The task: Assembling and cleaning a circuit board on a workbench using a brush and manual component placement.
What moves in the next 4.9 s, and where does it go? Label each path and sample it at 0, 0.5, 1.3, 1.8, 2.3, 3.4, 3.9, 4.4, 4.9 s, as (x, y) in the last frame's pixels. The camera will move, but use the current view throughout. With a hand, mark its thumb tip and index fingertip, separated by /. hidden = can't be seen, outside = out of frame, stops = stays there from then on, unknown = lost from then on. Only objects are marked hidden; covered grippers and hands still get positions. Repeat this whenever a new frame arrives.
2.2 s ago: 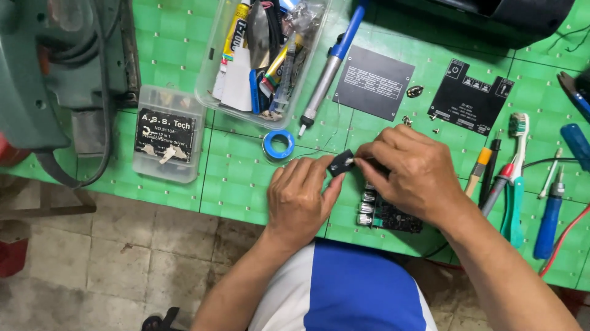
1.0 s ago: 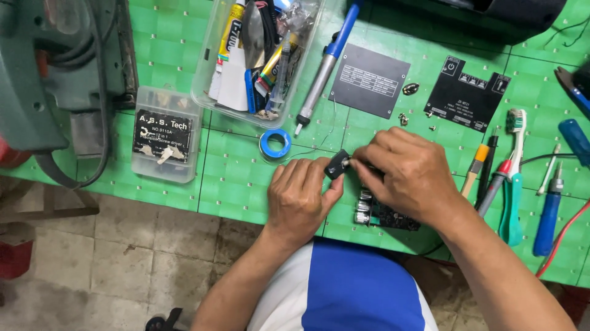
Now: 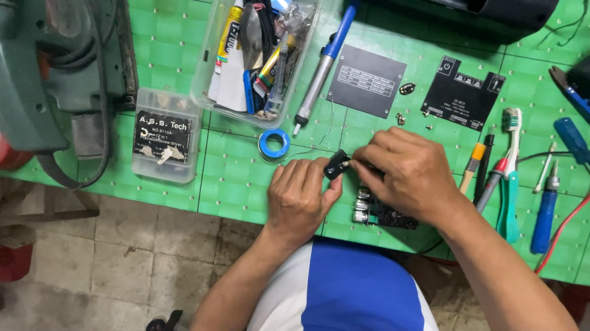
white cotton swab: (348, 164) (346, 168) (340, 165) (330, 171) (339, 167) (334, 166) (342, 167) (349, 158) (340, 164)
right hand: (353, 157)/(359, 160) (352, 164)/(359, 167) (344, 159)/(350, 162) (335, 168)/(341, 168) (345, 164)/(346, 164) (339, 163)/(344, 164) (350, 165)/(353, 166) (356, 153)/(359, 153) (349, 163)/(350, 161)

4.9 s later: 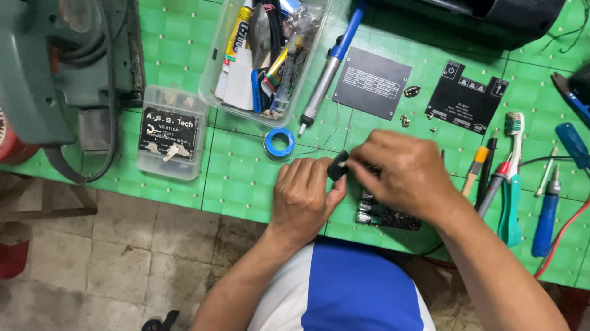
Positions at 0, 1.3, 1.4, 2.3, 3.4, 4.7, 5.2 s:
white cotton swab: (345, 164) (424, 207) (421, 208) (411, 205) (426, 201) (417, 192) (416, 192)
left hand: (342, 172)/(328, 164) (400, 238)/(378, 183) (407, 241)/(387, 171) (396, 227)/(384, 160) stops
right hand: (354, 163)/(355, 161) (428, 206)/(432, 203) (426, 208)/(429, 205) (413, 204)/(416, 199) (429, 200)/(438, 201) (419, 192)/(427, 190) (419, 192)/(425, 192)

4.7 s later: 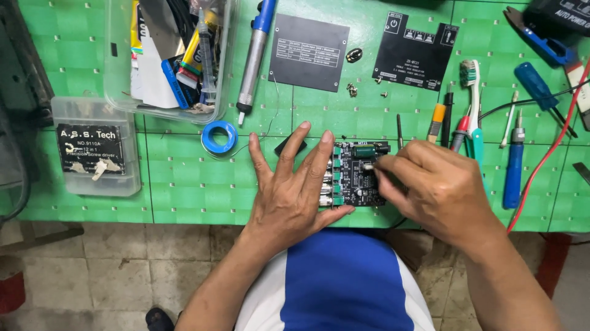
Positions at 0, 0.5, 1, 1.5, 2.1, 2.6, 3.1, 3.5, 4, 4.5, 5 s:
white cotton swab: (372, 166) (371, 167) (366, 170) (368, 165) (365, 166) (362, 164) (362, 175) (369, 168) (368, 180) stops
right hand: (375, 166)/(381, 163) (374, 166)/(380, 166) (371, 168)/(375, 167) (373, 164)/(375, 164) (371, 164)/(373, 165) (370, 160)/(371, 162) (366, 176)/(370, 175) (374, 167)/(378, 166) (371, 180)/(376, 179) (371, 181)/(376, 179) (368, 184)/(370, 181)

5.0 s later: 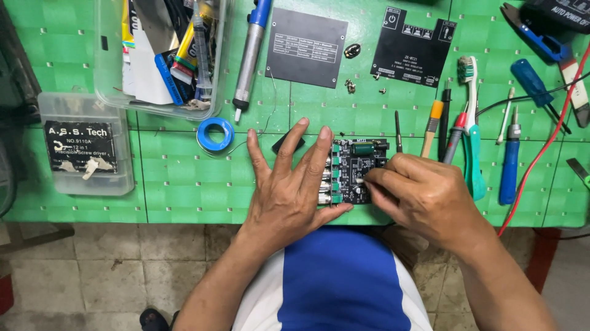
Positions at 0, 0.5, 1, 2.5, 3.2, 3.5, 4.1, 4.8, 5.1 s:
white cotton swab: (363, 177) (361, 183) (363, 176) (385, 156) (402, 154) (403, 185) (398, 189) (391, 179) (395, 175)
right hand: (368, 181)/(369, 178) (367, 183)/(368, 180) (368, 176)/(370, 172) (386, 154)/(395, 153) (408, 152)/(413, 150) (408, 187)/(411, 182) (399, 190)/(406, 188) (395, 180)/(398, 176) (399, 179)/(405, 173)

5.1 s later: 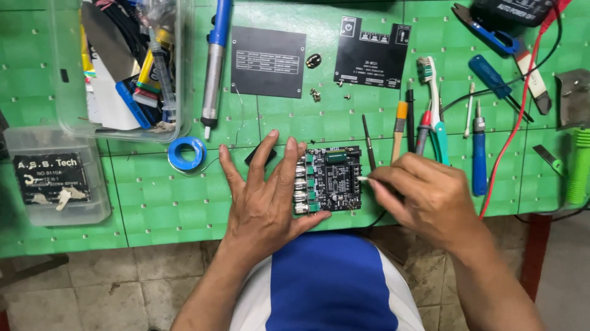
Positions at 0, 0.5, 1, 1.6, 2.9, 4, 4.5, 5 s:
white cotton swab: (365, 178) (363, 172) (364, 168) (342, 176) (338, 139) (397, 138) (386, 122) hidden
black circuit board with knobs: (327, 180) (327, 180) (327, 180) (327, 180) (325, 146) (325, 148) (328, 132) (335, 125)
left hand: (336, 213)/(293, 143) (336, 213)/(293, 144) (336, 212)/(293, 144) (336, 212)/(292, 143) (341, 177)/(283, 120) (345, 178)/(275, 120) (354, 169)/(256, 102) (379, 163)/(271, 101)
right hand: (370, 181)/(374, 175) (369, 171)/(372, 168) (369, 168)/(373, 166) (345, 175)/(350, 173) (344, 139)/(347, 138) (411, 143)/(404, 132) (392, 131)/(394, 127) (389, 132)/(382, 115)

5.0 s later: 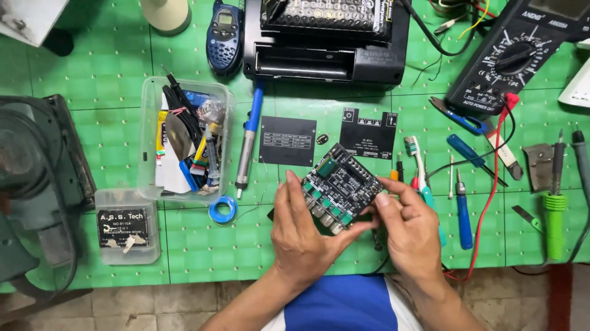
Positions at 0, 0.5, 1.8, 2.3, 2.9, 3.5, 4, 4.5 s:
black circuit board with knobs: (339, 188) (340, 204) (336, 208) (334, 203) (332, 202) (332, 199) (334, 202) (328, 198)
left hand: (373, 223)/(291, 179) (295, 185)/(350, 187) (304, 187)/(345, 176) (301, 187)/(338, 176) (300, 192)/(332, 178) (301, 186)/(348, 174) (303, 190)/(336, 177) (297, 187)/(343, 174)
right hand: (382, 196)/(377, 180) (383, 190)/(369, 178) (373, 184)/(362, 162) (323, 259)/(338, 196) (332, 245)/(335, 201) (400, 206)/(403, 195) (332, 243)/(325, 194) (432, 209)/(437, 208)

